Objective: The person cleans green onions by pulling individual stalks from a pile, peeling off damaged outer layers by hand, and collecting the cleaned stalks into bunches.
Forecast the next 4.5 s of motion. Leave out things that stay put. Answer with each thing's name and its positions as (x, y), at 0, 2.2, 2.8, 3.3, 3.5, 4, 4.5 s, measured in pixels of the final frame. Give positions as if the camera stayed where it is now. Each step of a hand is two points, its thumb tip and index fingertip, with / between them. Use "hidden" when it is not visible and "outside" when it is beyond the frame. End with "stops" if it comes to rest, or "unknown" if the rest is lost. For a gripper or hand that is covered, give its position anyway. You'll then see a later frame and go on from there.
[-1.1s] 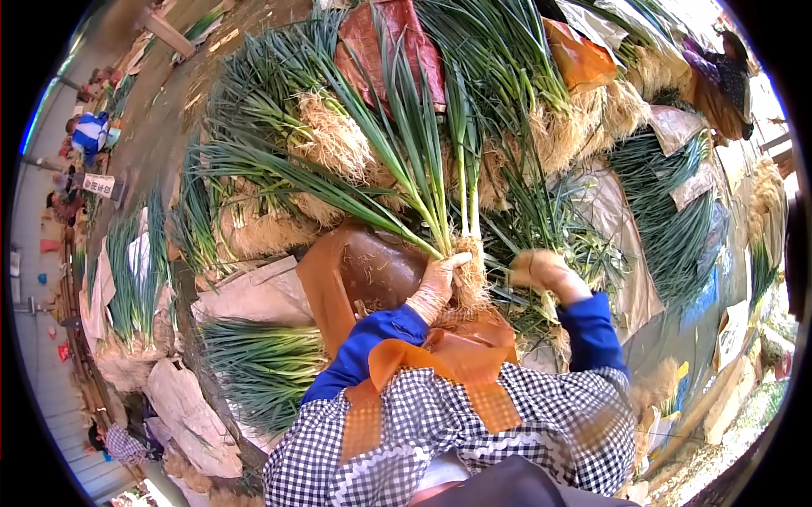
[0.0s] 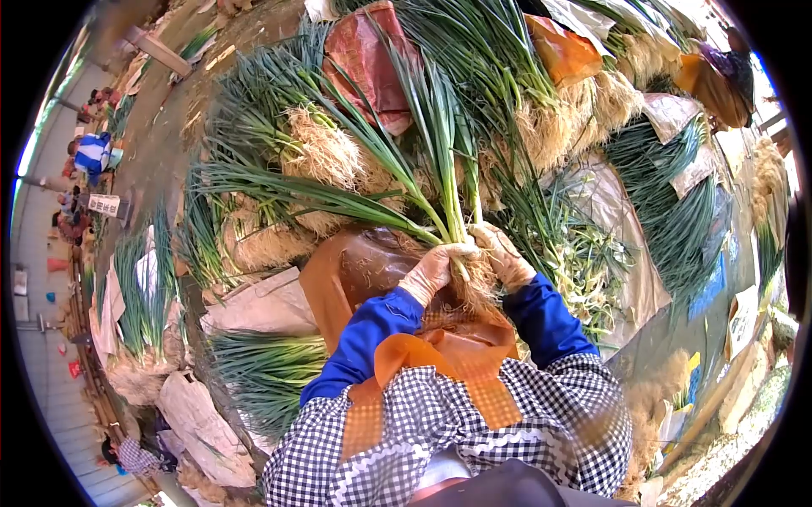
bunch of green onions: (434, 203) (417, 196) (411, 195) (415, 192) (417, 204) (428, 212) (417, 209)
green onion stalk: hidden (485, 178) (472, 168) (481, 167) (475, 165) (464, 180) (458, 182)
left hand: (467, 246)/(471, 242) (464, 249)/(466, 248) (462, 249)/(462, 243) (457, 249)/(463, 236) (462, 261)/(466, 264) (475, 271)/(478, 266) (462, 261)/(464, 257)
right hand: (471, 240)/(467, 233) (490, 213)/(493, 222) (466, 215)/(474, 218) (507, 195)/(488, 199) (487, 176)/(467, 190) (470, 205)/(468, 215) (479, 216)/(490, 212)

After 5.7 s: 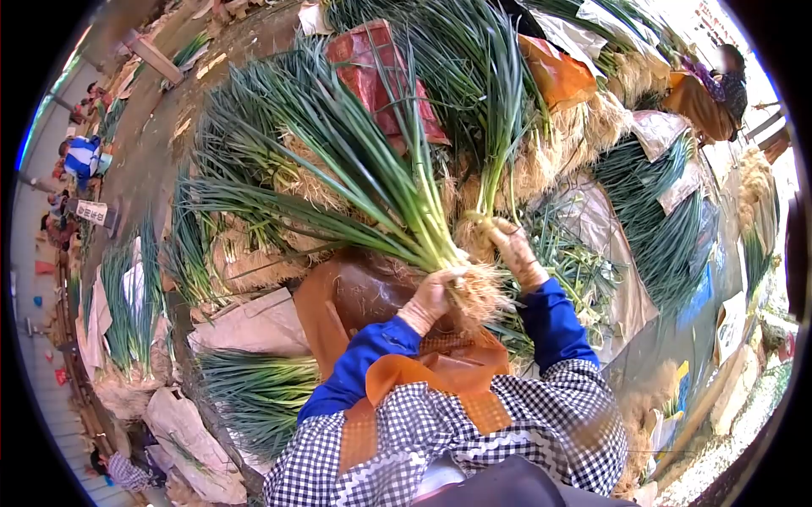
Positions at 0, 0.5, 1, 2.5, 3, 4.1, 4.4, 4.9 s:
bunch of green onions: (409, 218) (415, 223) (412, 223) (408, 221) (409, 219) (416, 226) (413, 231) (392, 227)
leafy green onion stalks: (495, 165) (482, 185) (473, 183) (461, 186) (459, 176) (457, 200) (454, 204) hidden
thin green onion stalk: hidden hidden hidden (499, 171) hidden (512, 187) (534, 182) (504, 180)
left hand: (457, 271)/(462, 261) (462, 274)/(464, 274) (454, 270)/(459, 270) (440, 276)/(444, 273) (445, 280)/(457, 274) (439, 288)/(473, 271) (440, 292)/(465, 278) (416, 287)/(440, 272)
right hand: (484, 224)/(480, 215) (521, 210)/(525, 196) (550, 303)/(553, 303) (467, 232)/(464, 233) (452, 206)/(450, 201) (506, 238)/(504, 249) (535, 229)/(530, 241) (461, 245)/(464, 226)

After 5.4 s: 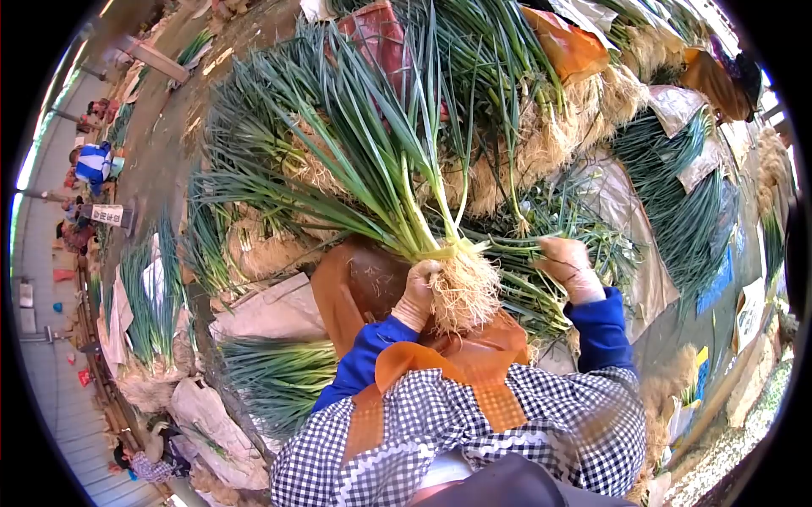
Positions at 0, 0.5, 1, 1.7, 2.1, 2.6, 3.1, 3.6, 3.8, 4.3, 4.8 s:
bunch of green onions: (403, 209) (402, 206) (406, 210) (408, 208) (413, 204) (357, 212) (334, 271) (236, 234) (213, 209) (182, 231) (187, 246)
thin green onion stalk: (513, 158) (513, 158) (513, 158) (504, 151) (463, 166) hidden hidden hidden hidden hidden hidden
left hand: (437, 267)/(455, 247) (431, 262)/(453, 247) (431, 258)/(451, 243) (422, 268)/(455, 246) (436, 272)/(461, 253) (355, 267)/(383, 259) (353, 333)/(375, 322) (308, 313)/(325, 294) (307, 312)/(324, 291) (299, 318)/(313, 297) (299, 330)/(313, 311)
right hand: (533, 269)/(534, 247) (502, 305)/(491, 315) (464, 291)/(470, 294) (484, 228)/(482, 234) (458, 230)/(449, 226) (466, 235)/(456, 217) (433, 253)/(439, 230) (506, 220)/(513, 220) (434, 219)/(432, 198) (506, 205)/(506, 204) (342, 436)/(311, 441)

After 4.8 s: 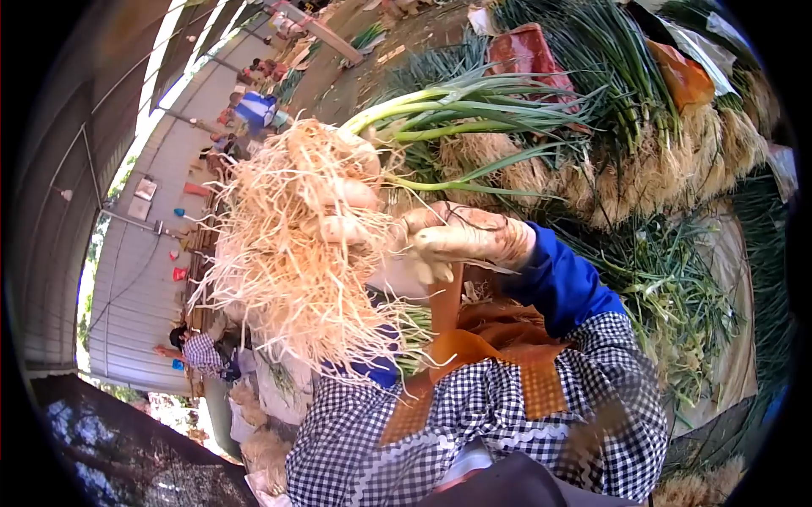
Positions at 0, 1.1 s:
bunch of green onions: (362, 139) (247, 364)
left hand: (418, 227)/(434, 220) (274, 364)/(276, 355)
right hand: (417, 240)/(390, 258) (510, 199)/(505, 199)

